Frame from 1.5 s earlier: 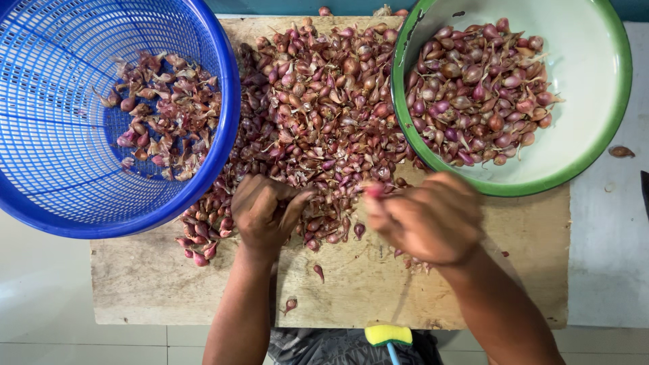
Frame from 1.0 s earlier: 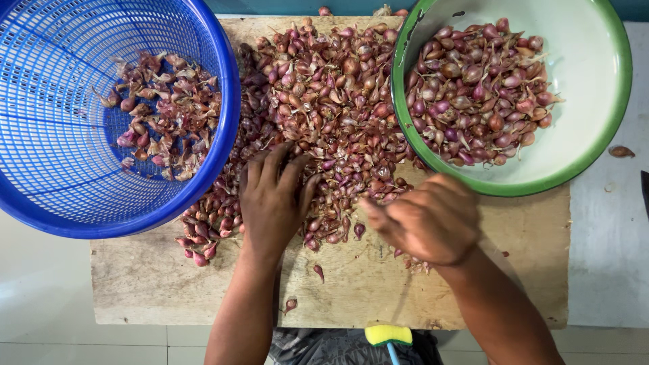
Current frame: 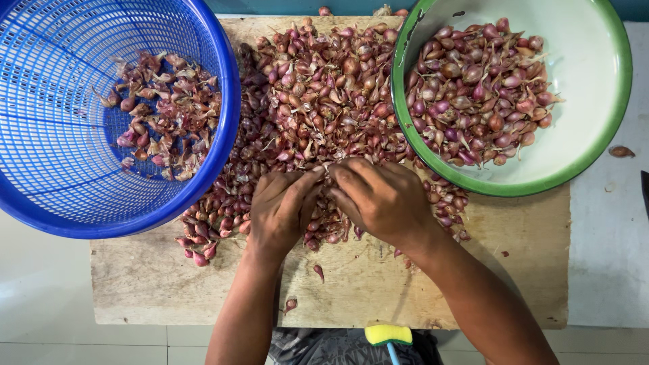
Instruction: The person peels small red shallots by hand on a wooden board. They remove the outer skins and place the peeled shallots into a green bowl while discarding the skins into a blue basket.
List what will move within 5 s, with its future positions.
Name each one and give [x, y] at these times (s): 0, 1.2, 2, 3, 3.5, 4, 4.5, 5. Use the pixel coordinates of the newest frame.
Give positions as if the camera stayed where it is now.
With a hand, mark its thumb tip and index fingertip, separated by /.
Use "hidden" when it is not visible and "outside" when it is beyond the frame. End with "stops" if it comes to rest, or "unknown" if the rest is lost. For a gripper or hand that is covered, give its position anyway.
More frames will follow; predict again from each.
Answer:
pale pink shallot: hidden hidden [317, 203] [321, 189] [321, 193] [500, 119] hidden hidden
left hand: [318, 187]/[314, 174] [308, 189]/[308, 182] [308, 219]/[303, 202] [306, 198]/[302, 194] [303, 196]/[307, 194] [320, 208]/[317, 191] [315, 199]/[314, 185] [313, 197]/[310, 190]
right hand: [332, 190]/[336, 170] [333, 194]/[332, 191] [327, 194]/[322, 183] [333, 197]/[336, 184] [337, 202]/[335, 189] [483, 171]/[441, 156] [328, 203]/[323, 179] [327, 202]/[328, 186]

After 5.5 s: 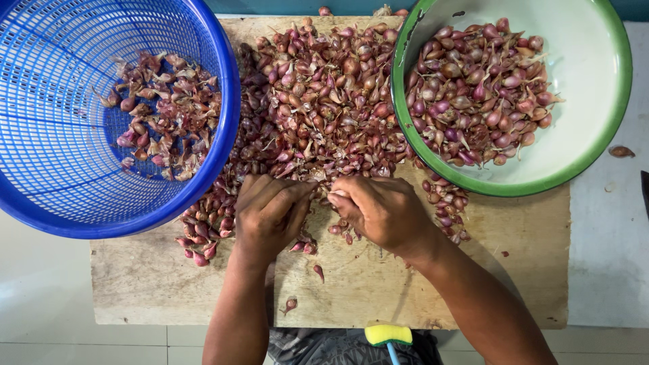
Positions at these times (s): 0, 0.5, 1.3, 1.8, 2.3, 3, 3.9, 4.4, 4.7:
small tan shallot: [336, 194] [322, 194] [324, 193] [494, 125] hidden hidden hidden hidden hidden
left hand: [310, 192]/[307, 187] [325, 207]/[316, 198] [315, 200]/[308, 196] [288, 201]/[281, 190] [286, 208]/[285, 183] [300, 192]/[299, 176] [309, 187]/[310, 176] [315, 185]/[317, 177] [313, 185]/[311, 182]
right hand: [329, 201]/[335, 187] [331, 200]/[330, 186] [328, 203]/[323, 183] [461, 154]/[501, 138] [317, 195]/[299, 193] [330, 193]/[330, 178] stops

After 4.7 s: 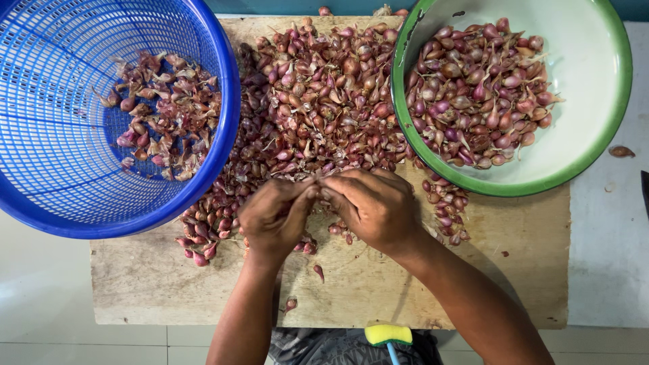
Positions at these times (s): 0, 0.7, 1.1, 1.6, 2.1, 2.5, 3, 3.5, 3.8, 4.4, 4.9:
left hand: [311, 186]/[310, 183] [302, 186]/[300, 188] [311, 191]/[304, 187] [322, 195]/[312, 180] [323, 195]/[314, 180] [325, 196]/[314, 181] [326, 198]/[315, 185] [322, 195]/[315, 181] [323, 197]/[315, 179] [317, 194]/[314, 190] [297, 197]/[310, 189]

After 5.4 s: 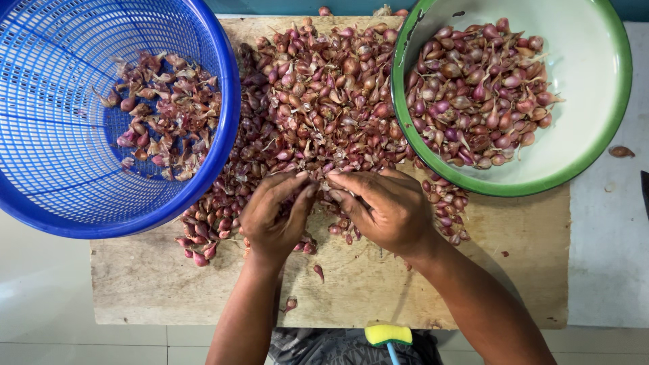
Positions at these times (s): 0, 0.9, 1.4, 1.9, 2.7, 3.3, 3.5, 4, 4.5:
reddish-brown shallot: [333, 184] [335, 183] [332, 183] [332, 184] [332, 184] [332, 184] [333, 184] [333, 183] [384, 184]
left hand: [309, 187]/[301, 176] [298, 187]/[300, 163] [313, 185]/[306, 180] [319, 187]/[312, 184] [320, 186]/[312, 178] [323, 186]/[318, 181] [321, 188]/[315, 188] [312, 181]/[312, 168] [319, 188]/[306, 198]
right hand: [334, 194]/[333, 175] [335, 192]/[334, 173] [334, 191]/[335, 174] [335, 192]/[336, 175] [333, 191]/[335, 174] [333, 192]/[333, 177] [333, 192]/[333, 177] [332, 193]/[334, 178] [377, 189]/[386, 172]

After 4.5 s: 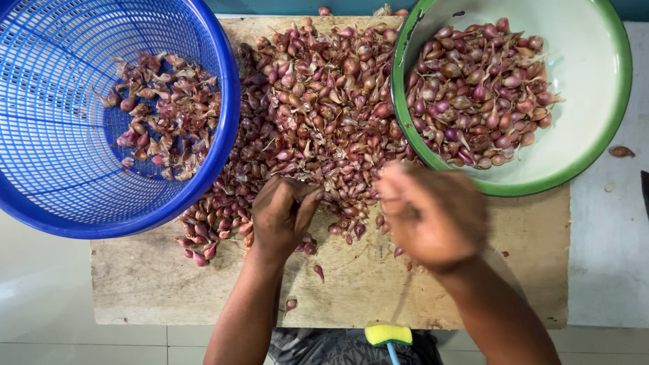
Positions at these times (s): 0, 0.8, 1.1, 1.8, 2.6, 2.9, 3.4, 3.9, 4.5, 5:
left hand: [320, 187]/[307, 198] [309, 198]/[301, 200] [286, 171]/[278, 171] [305, 184]/[300, 175] [324, 189]/[319, 179] [313, 183]/[312, 179] [315, 189]/[310, 185] [323, 195]/[314, 174] [292, 183]/[291, 177] [304, 187]/[313, 178]
right hand: [379, 189]/[388, 172] [320, 223]/[325, 200] [419, 158]/[443, 134] [343, 188]/[326, 184] [333, 187]/[336, 183] [331, 192]/[335, 183] [338, 183]/[338, 176] [333, 187]/[338, 179] [350, 188]/[345, 176] [351, 169]/[348, 157]

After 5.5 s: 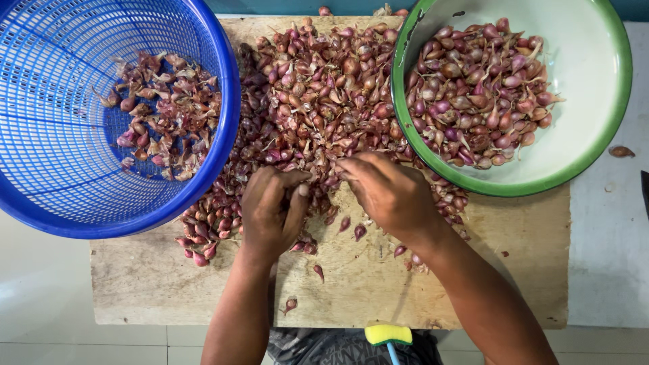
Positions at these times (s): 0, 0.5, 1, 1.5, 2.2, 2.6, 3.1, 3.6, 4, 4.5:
small purple shallot: [341, 170] [327, 187] [328, 185] hidden hidden hidden hidden hidden hidden hidden
handful of peeled shallots: hidden hidden hidden hidden hidden hidden [307, 202] [317, 154] hidden hidden
left hand: [301, 183]/[301, 177] [321, 192]/[318, 183] [312, 189]/[309, 192] [275, 175]/[276, 175] [311, 181]/[314, 174] [302, 178]/[307, 168] [324, 201]/[323, 182] [327, 157]/[324, 140] [495, 74]/outside [337, 174]/[326, 120]
right hand: [346, 173]/[342, 160] [338, 196]/[335, 181] [336, 201]/[333, 189] [352, 181]/[345, 169] [341, 187]/[340, 175] [339, 184]/[337, 179] [340, 197]/[338, 187] [336, 184]/[344, 177] [344, 182]/[345, 157] [349, 201]/[354, 157]

